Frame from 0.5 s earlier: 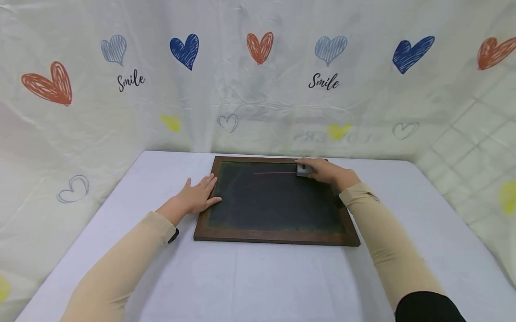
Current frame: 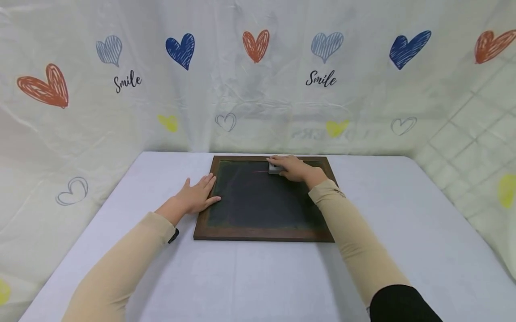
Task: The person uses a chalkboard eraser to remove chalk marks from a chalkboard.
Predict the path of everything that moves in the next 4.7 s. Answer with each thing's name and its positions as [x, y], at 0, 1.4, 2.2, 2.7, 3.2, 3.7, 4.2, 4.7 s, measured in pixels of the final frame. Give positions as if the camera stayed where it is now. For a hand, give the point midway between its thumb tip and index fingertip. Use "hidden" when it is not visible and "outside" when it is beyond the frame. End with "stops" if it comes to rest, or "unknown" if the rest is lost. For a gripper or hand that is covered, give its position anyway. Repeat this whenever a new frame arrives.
gray chalkboard eraser: [277, 168] [295, 165] [247, 173] [277, 169] [287, 169] [251, 183] [285, 167] [278, 165]
right hand: [281, 166] [298, 163] [250, 172] [280, 168] [289, 170] [254, 184] [289, 167] [281, 164]

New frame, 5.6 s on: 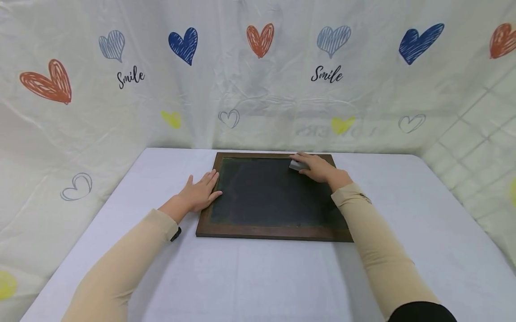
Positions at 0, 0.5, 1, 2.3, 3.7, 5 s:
gray chalkboard eraser: [298, 165] [296, 167] [280, 186] [302, 184] [328, 167] hidden
right hand: [301, 164] [300, 167] [286, 186] [308, 186] [333, 167] unknown

